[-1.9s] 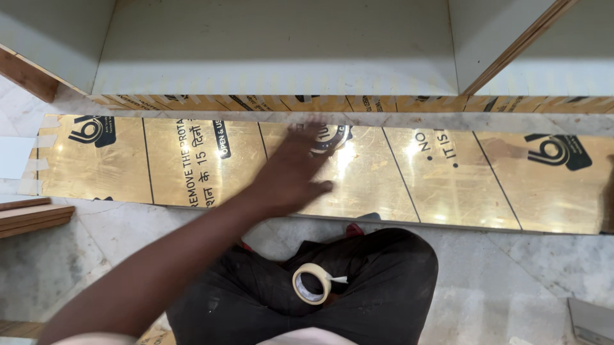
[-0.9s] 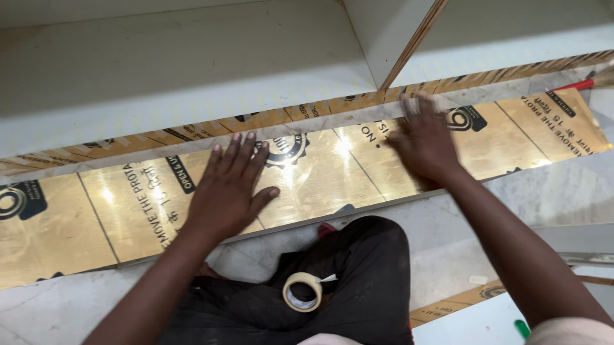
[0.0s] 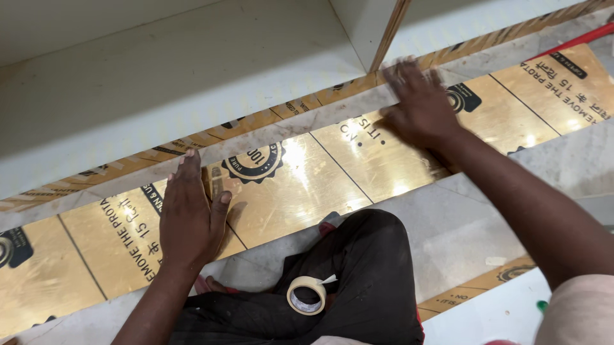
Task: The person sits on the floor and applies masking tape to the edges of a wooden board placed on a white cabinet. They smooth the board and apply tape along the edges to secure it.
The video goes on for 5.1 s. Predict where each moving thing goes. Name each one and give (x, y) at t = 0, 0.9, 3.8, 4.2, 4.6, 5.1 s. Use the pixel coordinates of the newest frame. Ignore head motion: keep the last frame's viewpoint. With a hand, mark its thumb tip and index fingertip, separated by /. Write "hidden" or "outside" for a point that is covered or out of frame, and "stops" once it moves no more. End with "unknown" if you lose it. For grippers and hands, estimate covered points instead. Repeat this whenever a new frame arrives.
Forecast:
left hand: (228, 193)/(192, 155) (272, 190)/(251, 151) (5, 257)/outside (183, 229)/(155, 185) (293, 200)/(276, 158) (73, 251)/(25, 226)
right hand: (374, 118)/(386, 67) (306, 142)/(314, 100) unknown

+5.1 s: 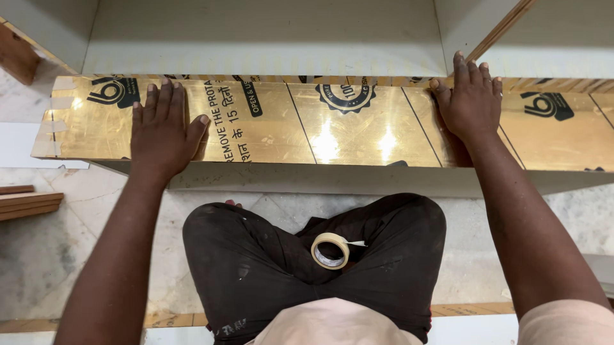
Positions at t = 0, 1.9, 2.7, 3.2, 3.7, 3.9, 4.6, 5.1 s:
roll of cream masking tape: (330, 251) (330, 251) (330, 251) (330, 251) (330, 251) (342, 237) (355, 247) (379, 236)
left hand: (209, 116)/(180, 82) (246, 182)/(242, 167) (180, 142)/(181, 141) (43, 128)/(55, 129) (314, 212)/(307, 208) (339, 225)/(341, 211) (352, 226)/(360, 199) (354, 238)/(351, 211)
right hand: (433, 81)/(461, 54) outside/(587, 156) unknown

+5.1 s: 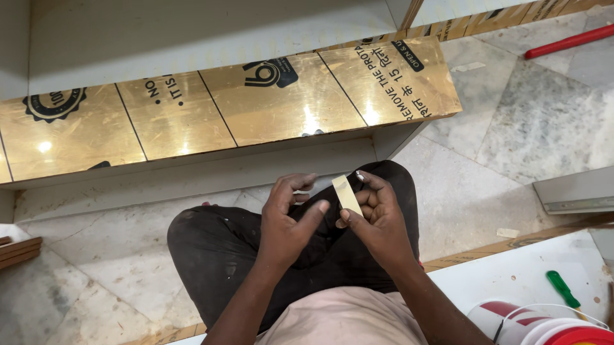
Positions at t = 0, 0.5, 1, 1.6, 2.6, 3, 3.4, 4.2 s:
roll of cream masking tape: (347, 198) (342, 204) (333, 196) (332, 201) (344, 206) (340, 206) (338, 205) (372, 218)
left hand: (322, 204)/(314, 179) (326, 190)/(324, 185) (327, 193)/(325, 189) (323, 192)/(321, 192) (325, 184)/(321, 183) (317, 181)/(317, 180) (313, 180)/(319, 177) (329, 197)/(333, 174)
right hand: (345, 213)/(358, 176) (341, 211)/(342, 186) (342, 196)/(351, 172) (340, 196)/(349, 175) (344, 195)/(349, 172) (343, 193)/(349, 172) (357, 189)/(353, 170) (401, 214)/(393, 185)

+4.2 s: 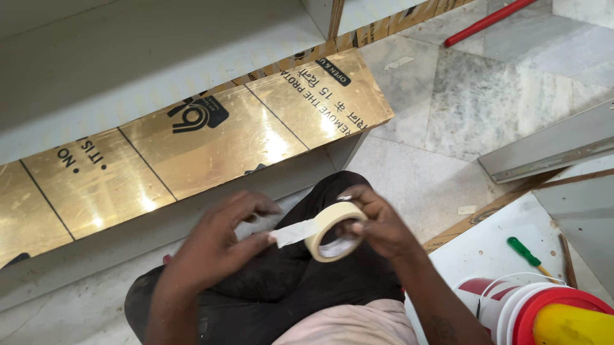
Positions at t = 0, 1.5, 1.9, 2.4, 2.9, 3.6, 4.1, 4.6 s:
roll of cream masking tape: (336, 232) (416, 140) (401, 119) (403, 117) (401, 116) (418, 122) (422, 139) (404, 145)
left hand: (275, 236)/(276, 210) (370, 97)/(380, 74) (375, 52)/(359, 44) (374, 58)/(356, 49) (376, 60)/(357, 48) (398, 79)/(398, 75) (414, 91)/(396, 91) (398, 81)/(388, 83)
right hand: (356, 228)/(344, 199) (409, 141)/(414, 126) (391, 112)/(400, 98) (387, 111)/(399, 96) (385, 112)/(398, 96) (398, 139)/(441, 102) (411, 166)/(448, 113) (419, 131)/(412, 119)

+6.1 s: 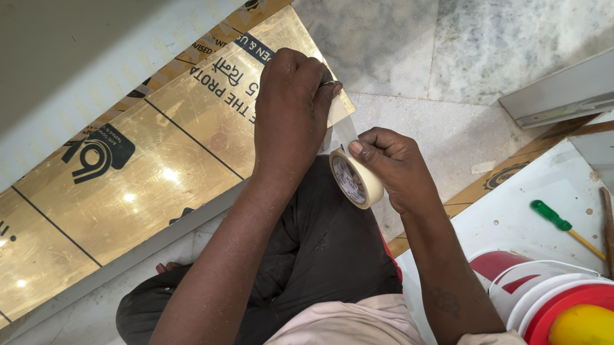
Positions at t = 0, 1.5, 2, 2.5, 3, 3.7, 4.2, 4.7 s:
roll of cream masking tape: (355, 178) (351, 168) (354, 171) (352, 173) (356, 172) (305, 214) (369, 186) (376, 168)
left hand: (338, 86)/(323, 85) (338, 100)/(323, 88) (361, 133)/(337, 93) (351, 133)/(329, 89) (339, 119)/(326, 90) (338, 114)/(326, 88) (350, 116)/(336, 92) (350, 122)/(334, 97)
right hand: (356, 144)/(350, 151) (346, 140)/(339, 142) (348, 138)/(343, 138) (346, 140)/(341, 139) (347, 133)/(336, 137) (309, 166)/(297, 170) (377, 156)/(381, 140) (388, 148)/(397, 128)

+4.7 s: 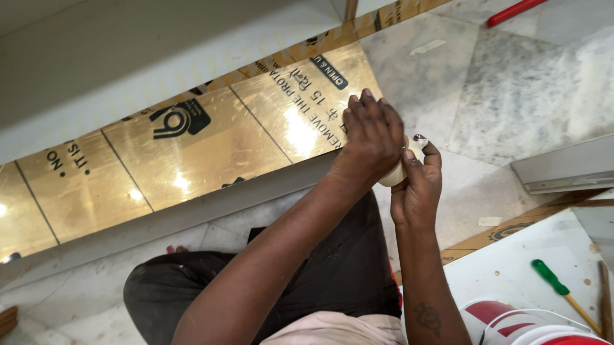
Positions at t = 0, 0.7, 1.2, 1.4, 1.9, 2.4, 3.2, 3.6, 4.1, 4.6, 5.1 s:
roll of cream masking tape: (397, 169) (401, 140) (400, 144) (412, 135) (394, 50) (378, 57) (393, 44) (394, 45) (385, 55) (385, 60) (389, 65)
left hand: (385, 122)/(377, 98) (384, 99)/(381, 54) (374, 64)/(372, 30) (360, 42)/(361, 19) (383, 50)/(378, 26) (369, 42)/(366, 29) (360, 36)/(361, 25) (351, 44)/(346, 50) (343, 59)/(336, 58) (345, 63)/(338, 61) (357, 58)/(331, 57)
right hand: (410, 151)/(419, 138) (404, 134)/(412, 121) (408, 132)/(405, 129) (419, 121)/(414, 114) (393, 52)/(384, 37) (379, 58)/(371, 34) (373, 60)/outside (378, 45)/(383, 23) (372, 52)/(376, 49) (372, 58)/(376, 55) (374, 59)/(374, 58)

